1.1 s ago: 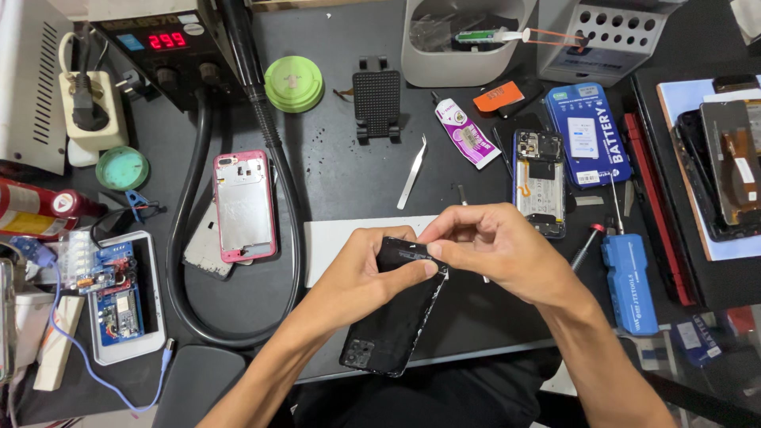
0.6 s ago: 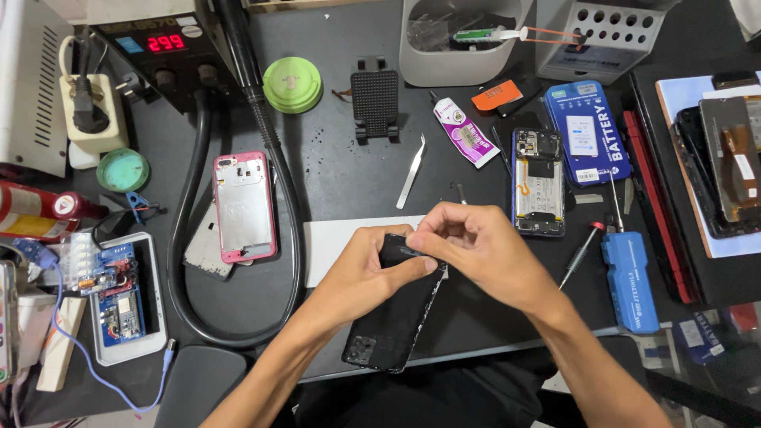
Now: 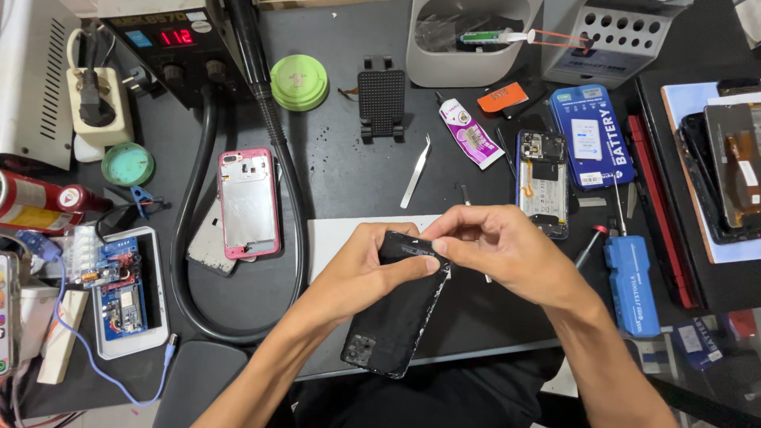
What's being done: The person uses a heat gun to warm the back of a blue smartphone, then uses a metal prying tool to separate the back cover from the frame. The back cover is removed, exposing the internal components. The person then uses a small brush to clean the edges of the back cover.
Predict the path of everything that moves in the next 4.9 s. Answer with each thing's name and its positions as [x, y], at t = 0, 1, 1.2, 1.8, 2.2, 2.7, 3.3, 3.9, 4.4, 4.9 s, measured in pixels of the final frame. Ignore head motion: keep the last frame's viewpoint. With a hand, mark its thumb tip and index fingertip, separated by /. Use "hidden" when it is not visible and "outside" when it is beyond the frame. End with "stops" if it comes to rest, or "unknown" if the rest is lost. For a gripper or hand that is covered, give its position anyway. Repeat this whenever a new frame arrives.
black phone back cover: [395, 304] [397, 305] [395, 305] [395, 302] [390, 301] [379, 267] [364, 272] [367, 268] stops
silver-handled craft knife: [473, 226] [473, 226] [473, 226] [473, 226] [473, 226] [480, 242] [489, 253] [472, 275] [475, 305] [476, 296]
left hand: [437, 267]/[432, 271] [441, 270]/[448, 260] [441, 272]/[446, 256] [439, 266]/[443, 259] [435, 266]/[440, 257] [412, 271]/[395, 233] [384, 291]/[411, 251] [401, 307]/[413, 273] [434, 257]/[434, 260] [380, 223]/[369, 216]
right hand: [443, 247]/[429, 245] [419, 260]/[420, 241] [427, 244]/[428, 238] [432, 251]/[422, 244] [418, 246]/[419, 249] [479, 269]/[495, 244] [500, 271]/[510, 263] [462, 277]/[463, 263] [466, 303]/[461, 289] [456, 291]/[454, 272]

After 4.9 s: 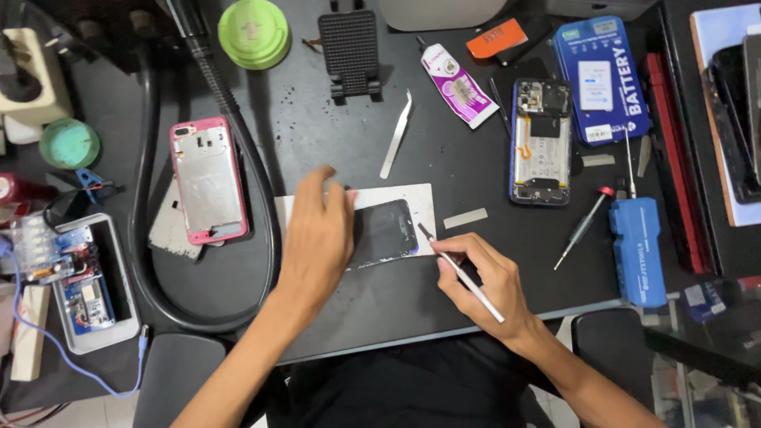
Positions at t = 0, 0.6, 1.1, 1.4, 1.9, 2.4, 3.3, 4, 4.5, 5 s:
silver-handled craft knife: [460, 273] [455, 291] [447, 294] [442, 288] [440, 290] [446, 288] [442, 287] [441, 286] [439, 281] [435, 277]
left hand: [353, 196]/[340, 187] [376, 275]/[396, 235] [377, 275]/[395, 235] [380, 275]/[395, 239] [381, 275]/[396, 239] stops
right hand: [441, 266]/[438, 245] [436, 270]/[448, 263] [431, 274]/[439, 265] [423, 267]/[432, 261] [420, 268]/[430, 263] [421, 271]/[433, 265] [419, 270]/[430, 264] [419, 268]/[430, 262] [416, 261]/[429, 256] [414, 258]/[426, 253]

